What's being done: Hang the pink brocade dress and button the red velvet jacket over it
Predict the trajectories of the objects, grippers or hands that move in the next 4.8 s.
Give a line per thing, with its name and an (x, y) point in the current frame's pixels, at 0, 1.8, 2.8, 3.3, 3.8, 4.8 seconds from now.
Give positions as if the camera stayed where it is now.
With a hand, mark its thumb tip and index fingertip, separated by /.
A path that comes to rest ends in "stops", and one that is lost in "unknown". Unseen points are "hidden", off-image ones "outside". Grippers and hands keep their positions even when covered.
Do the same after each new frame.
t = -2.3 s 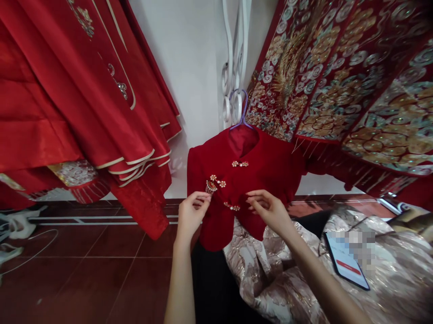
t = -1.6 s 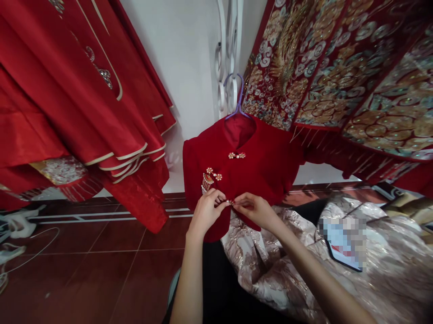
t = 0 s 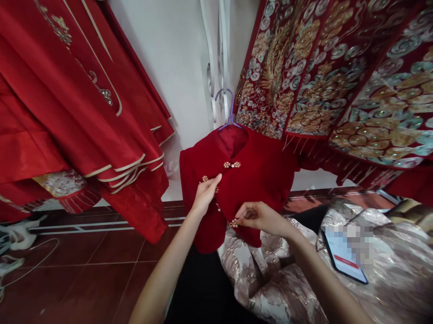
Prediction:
red velvet jacket: (233, 184) (236, 151) hidden hidden hidden hidden
pink brocade dress: (272, 272) (259, 248) (259, 249) stops
left hand: (221, 176)/(224, 179) (190, 163)/(189, 161) (184, 172)/(189, 174) (197, 154)/(199, 161) (198, 155)/(199, 161) (179, 169)/(180, 170)
right hand: (237, 221)/(237, 219) (276, 154)/(277, 157) (277, 184)/(277, 185) (304, 172)/(302, 171) unknown

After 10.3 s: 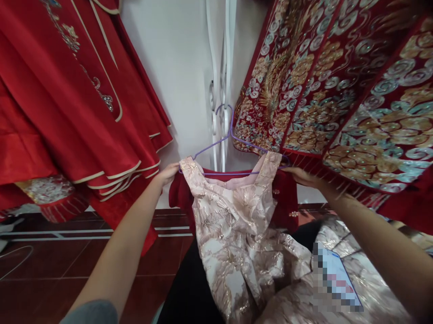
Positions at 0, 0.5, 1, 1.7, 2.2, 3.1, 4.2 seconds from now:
red velvet jacket: (237, 177) (232, 170) (230, 173) (234, 202) (232, 203) (232, 204) (232, 196)
pink brocade dress: (250, 252) outside stops
left hand: (188, 165)/(188, 164) (184, 152)/(183, 152) (192, 159)/(188, 159) (225, 187)/(225, 181) (226, 186)/(227, 181) (229, 184)/(234, 184) (220, 202)/(225, 209)

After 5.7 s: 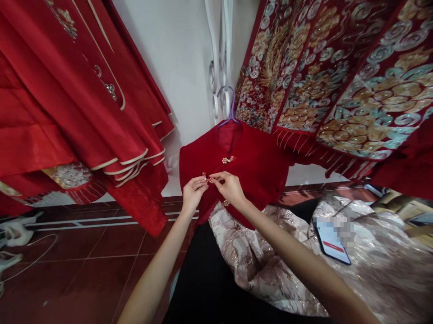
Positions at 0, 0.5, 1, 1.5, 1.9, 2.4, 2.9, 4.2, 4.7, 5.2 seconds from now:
left hand: (209, 186)/(205, 179) (210, 182)/(207, 178) (205, 189)/(205, 184) (217, 208)/(212, 205) (230, 213)/(227, 206) (226, 212)/(224, 207) (219, 209)/(217, 202) (209, 183)/(210, 183) (208, 178)/(211, 179) (214, 176)/(217, 178)
right hand: (214, 180)/(210, 177) (212, 178)/(208, 175) (223, 186)/(219, 184) (228, 212)/(229, 209) (240, 208)/(237, 204) (231, 207)/(228, 204) (238, 200)/(234, 198) (238, 210)/(236, 207) (235, 212)/(232, 209) (239, 214)/(236, 211)

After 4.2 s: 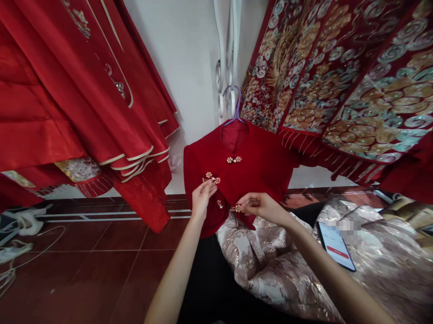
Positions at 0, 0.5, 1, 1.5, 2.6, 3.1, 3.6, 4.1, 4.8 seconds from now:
red velvet jacket: (237, 176) (237, 177) (237, 176) (239, 176) (234, 148) (237, 147) (238, 150) hidden hidden
pink brocade dress: (269, 258) (269, 258) (269, 258) (269, 258) (269, 258) (256, 233) stops
left hand: (212, 181)/(213, 181) (211, 177)/(213, 178) (217, 174)/(219, 176) (237, 163)/(236, 161) (212, 152)/(211, 158) (200, 151)/(198, 156) (196, 146)/(189, 151) (180, 159)/(181, 155) (201, 149)/(205, 150)
right hand: (240, 209)/(238, 206) (236, 211)/(234, 207) (240, 213)/(237, 210) (258, 215)/(254, 213) (261, 149)/(263, 147) (282, 145)/(281, 143) (282, 149)/(280, 151) (291, 154)/(289, 153) (292, 167)/(290, 165)

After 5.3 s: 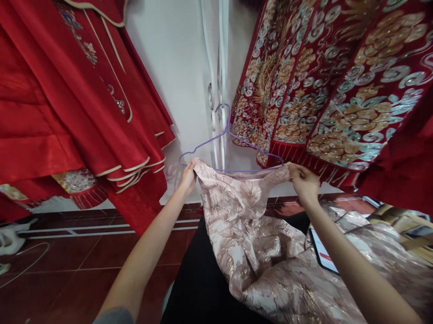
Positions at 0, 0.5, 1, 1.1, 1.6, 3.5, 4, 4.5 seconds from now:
red velvet jacket: hidden hidden hidden hidden hidden (192, 213) (225, 175) (230, 167)
pink brocade dress: (250, 243) (250, 242) (248, 243) (248, 243) (248, 244) (243, 236) stops
left hand: (195, 160)/(198, 160) (197, 163)/(201, 163) (178, 169)/(177, 170) (179, 170)/(178, 170) (178, 166)/(178, 165) (210, 173)/(209, 168) (208, 165)/(207, 164) (185, 169)/(185, 168)
right hand: (290, 165)/(288, 163) (260, 149)/(257, 147) (262, 148)/(259, 151) stops

